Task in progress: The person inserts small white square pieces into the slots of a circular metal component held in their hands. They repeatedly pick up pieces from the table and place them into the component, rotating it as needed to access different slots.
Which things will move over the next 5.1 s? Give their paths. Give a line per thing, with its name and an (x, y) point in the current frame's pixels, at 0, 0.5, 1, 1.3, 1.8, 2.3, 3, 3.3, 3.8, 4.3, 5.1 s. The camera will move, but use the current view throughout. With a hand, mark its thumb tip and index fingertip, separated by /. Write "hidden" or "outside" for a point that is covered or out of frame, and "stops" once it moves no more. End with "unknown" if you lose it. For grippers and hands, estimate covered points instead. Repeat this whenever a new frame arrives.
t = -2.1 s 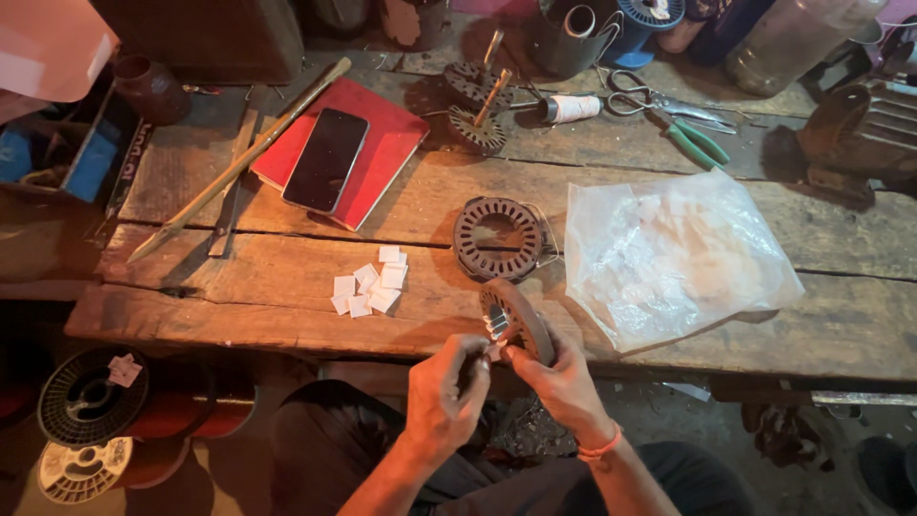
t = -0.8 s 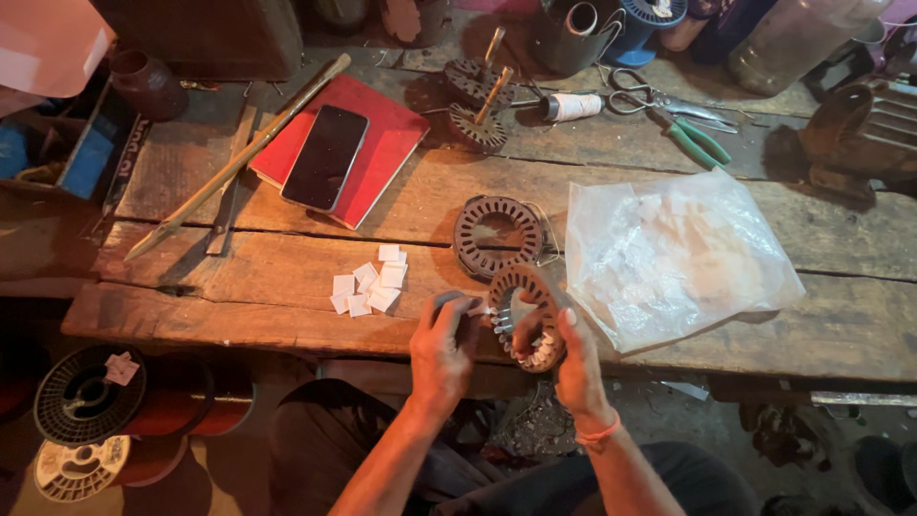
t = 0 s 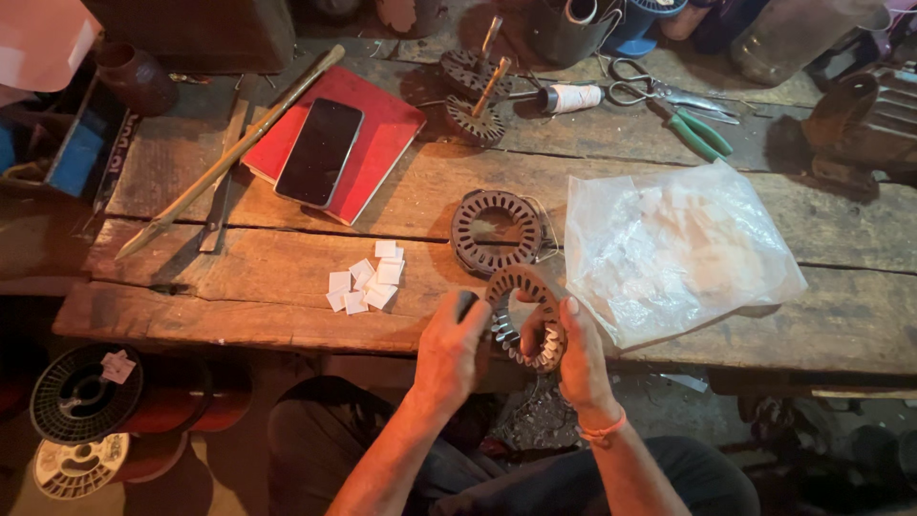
small white paper square: (340, 281) (340, 281) (340, 281) (340, 281) (340, 281) (340, 281) (350, 311) (474, 348) (490, 355) (492, 350) (484, 345)
left hand: (484, 329)/(486, 312) (472, 336)/(483, 315) (477, 336)/(485, 309) (478, 329)/(479, 311) (481, 319)/(481, 309) (401, 306)/(396, 294) (354, 317)/(344, 305) (467, 362)/(463, 354) (476, 361)/(478, 346) (479, 374)/(485, 333) (475, 359)/(476, 331)
right hand: (576, 299)/(522, 294) (568, 303)/(517, 291) (565, 305)/(517, 293) (573, 302)/(520, 296) (569, 304)/(517, 298) (526, 327)/(512, 296) (510, 340)/(513, 301) (497, 348)/(497, 340) (501, 354)/(494, 341) (515, 347)/(510, 336) (505, 342)/(508, 313)

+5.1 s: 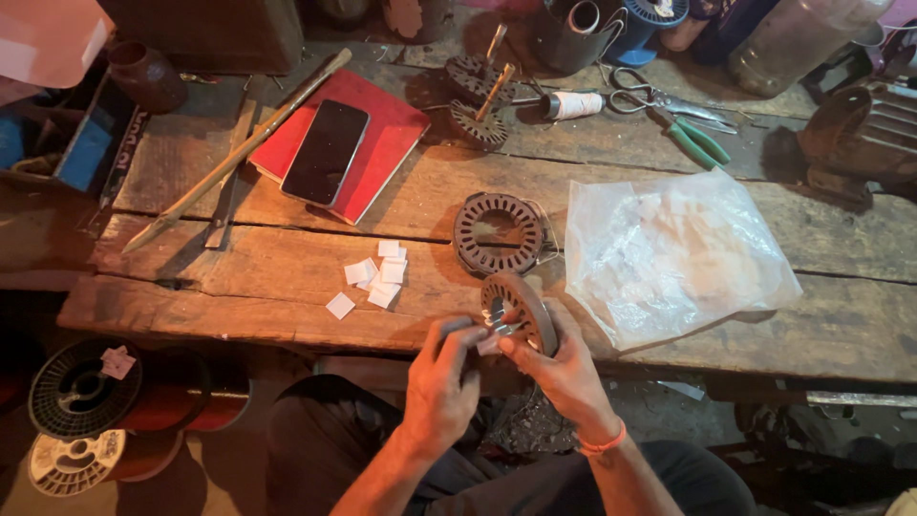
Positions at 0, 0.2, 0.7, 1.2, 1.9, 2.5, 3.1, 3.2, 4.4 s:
small white paper square: (487, 344) (481, 327) (483, 313) hidden hidden hidden hidden hidden hidden
small white paper square: (340, 305) (340, 305) (340, 305) (340, 305) (340, 305) (340, 305) (348, 326) (370, 327) (482, 359)
left hand: (478, 359)/(480, 331) (476, 339)/(471, 320) (479, 318)/(477, 305) (479, 336)/(485, 319) (478, 323)/(479, 310) (438, 320)/(437, 301) (370, 334)/(356, 319) (385, 349)/(379, 324) (479, 363)/(479, 358)
right hand: (508, 343)/(511, 314) (541, 320)/(516, 298) (565, 308)/(518, 296) (574, 303)/(522, 298) (574, 301)/(519, 298) (543, 332)/(511, 290) (500, 341)/(495, 308) (503, 340)/(498, 309) (503, 355)/(499, 342)

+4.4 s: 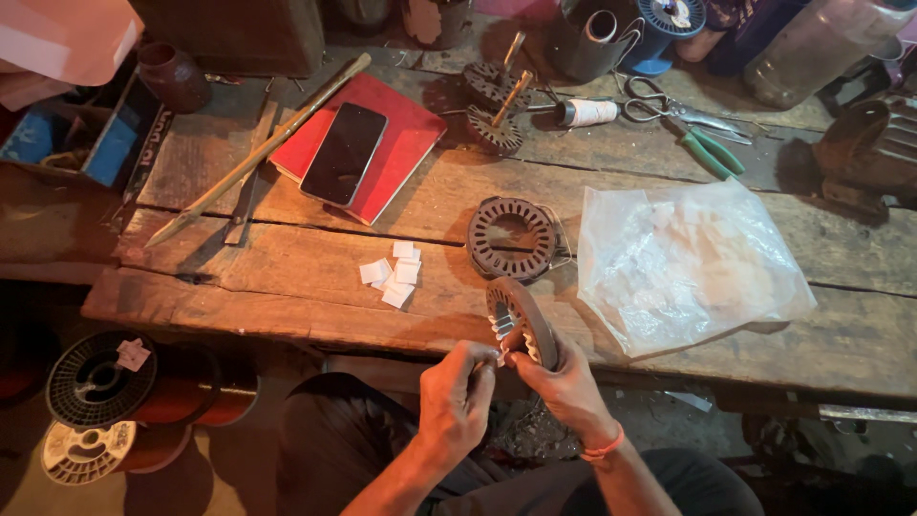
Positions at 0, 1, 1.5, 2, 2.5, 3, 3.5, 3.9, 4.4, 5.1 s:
small white paper square: (499, 357) (486, 310) (499, 319) hidden hidden hidden hidden hidden hidden hidden
small white paper square: hidden hidden hidden hidden hidden hidden (391, 297) (399, 305) (496, 352) (504, 357)
left hand: (490, 364)/(490, 358) (485, 318)/(480, 303) (492, 332)/(495, 316) (494, 334)/(502, 313) (491, 323)/(496, 310) (434, 312)/(428, 295) (401, 310)/(379, 290) (398, 318)/(387, 284) (480, 355)/(477, 347) (487, 381)/(500, 344)
right hand: (514, 357)/(510, 343) (586, 319)/(532, 304) (585, 306)/(528, 305) (586, 306)/(528, 304) (587, 305)/(527, 303) (572, 318)/(522, 305) (555, 319)/(521, 304) (538, 334)/(520, 306) (512, 352)/(514, 338) (524, 356)/(515, 338)

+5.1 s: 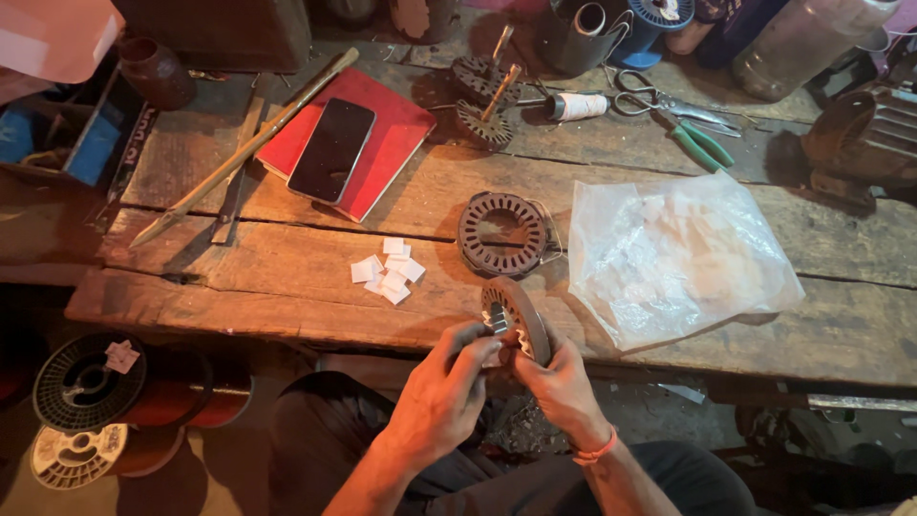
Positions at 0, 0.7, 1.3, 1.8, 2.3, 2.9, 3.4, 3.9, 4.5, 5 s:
small white paper square: (494, 355) (474, 314) (486, 326) hidden hidden hidden hidden hidden hidden hidden
small white paper square: (398, 264) (398, 264) (398, 264) (398, 264) (398, 264) (398, 264) (404, 263) (486, 333) (495, 345) (495, 357)
left hand: (478, 379)/(489, 342) (464, 325)/(465, 306) (480, 335)/(482, 315) (482, 342)/(490, 312) (482, 332)/(489, 314) (398, 305)/(386, 280) (426, 290)/(418, 266) (480, 354)/(476, 319) (482, 361)/(489, 339) (480, 360)/(482, 352)
right hand: (515, 353)/(506, 336) (547, 325)/(510, 303) (560, 312)/(518, 307) (561, 311)/(520, 309) (571, 305)/(521, 308) (561, 310)/(520, 309) (559, 310)/(512, 315) (507, 351)/(508, 316) (511, 348)/(509, 324) (506, 353)/(505, 333)

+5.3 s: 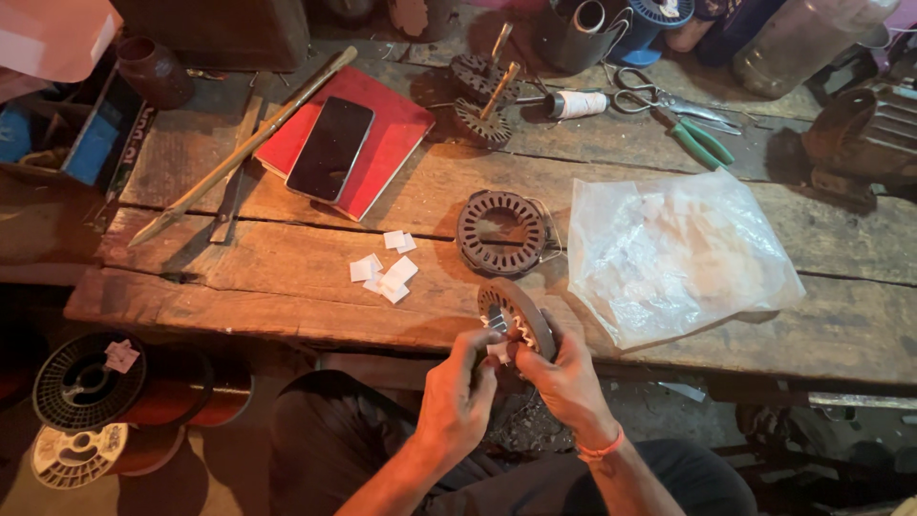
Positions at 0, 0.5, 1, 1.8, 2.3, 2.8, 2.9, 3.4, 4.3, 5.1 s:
small white paper square: (497, 350) (502, 348) (472, 315) hidden hidden hidden hidden hidden hidden hidden
small white paper square: (394, 239) (394, 239) (394, 239) (394, 239) (394, 239) (394, 239) (394, 239) (394, 239) (410, 250) (461, 313)
small white paper square: (405, 244) (405, 244) (405, 244) (405, 244) (405, 244) (405, 244) (405, 244) (405, 244) hidden (433, 298)
left hand: (492, 364)/(491, 338) (485, 375)/(492, 335) (471, 317)/(462, 298) (479, 342)/(489, 321) (484, 327)/(482, 313) (486, 325)/(490, 318) (487, 327)/(488, 317) (403, 296)/(385, 269) (426, 273)/(422, 248) (422, 296)/(430, 273)
right hand: (517, 348)/(513, 329) (516, 348)/(511, 323) (540, 322)/(500, 307) (576, 299)/(519, 305) (580, 299)/(522, 304) (578, 299)/(522, 305) (579, 300)/(522, 307) (532, 323)/(505, 302) (538, 320)/(505, 300) (528, 326)/(503, 328)

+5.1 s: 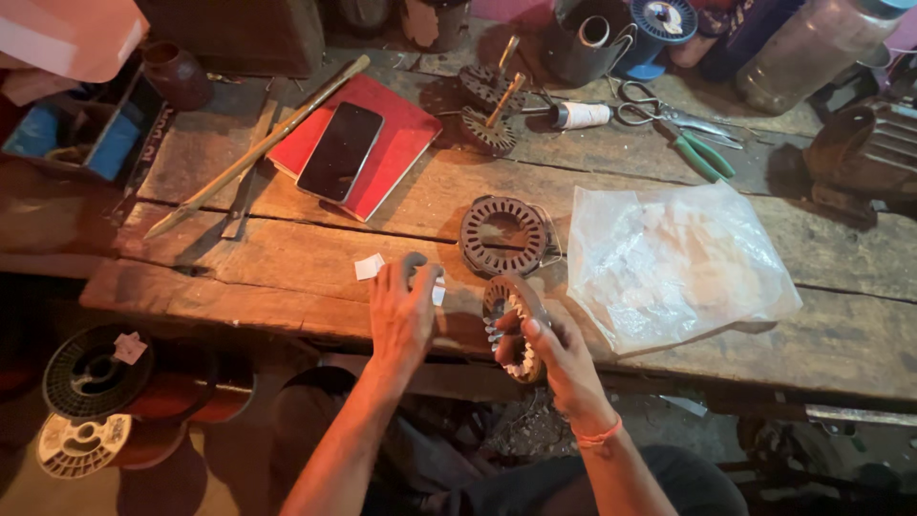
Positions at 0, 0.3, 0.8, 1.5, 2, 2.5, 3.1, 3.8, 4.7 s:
small white paper square: (466, 305) (488, 333) (495, 350) (498, 358) (500, 355) (485, 319) (493, 323) hidden hidden
left hand: (426, 291)/(435, 269) (485, 339)/(489, 331) (488, 357)/(488, 339) (489, 366)/(486, 350) (482, 387)/(494, 343) (478, 330)/(477, 312) (486, 327)/(484, 312) (483, 343)/(493, 309) (483, 338)/(489, 313)
right hand: (529, 321)/(505, 324) (515, 338)/(500, 321) (513, 348)/(511, 323) (513, 349)/(512, 319) (519, 354)/(516, 319) (565, 311)/(515, 311) (576, 300)/(520, 309) stops

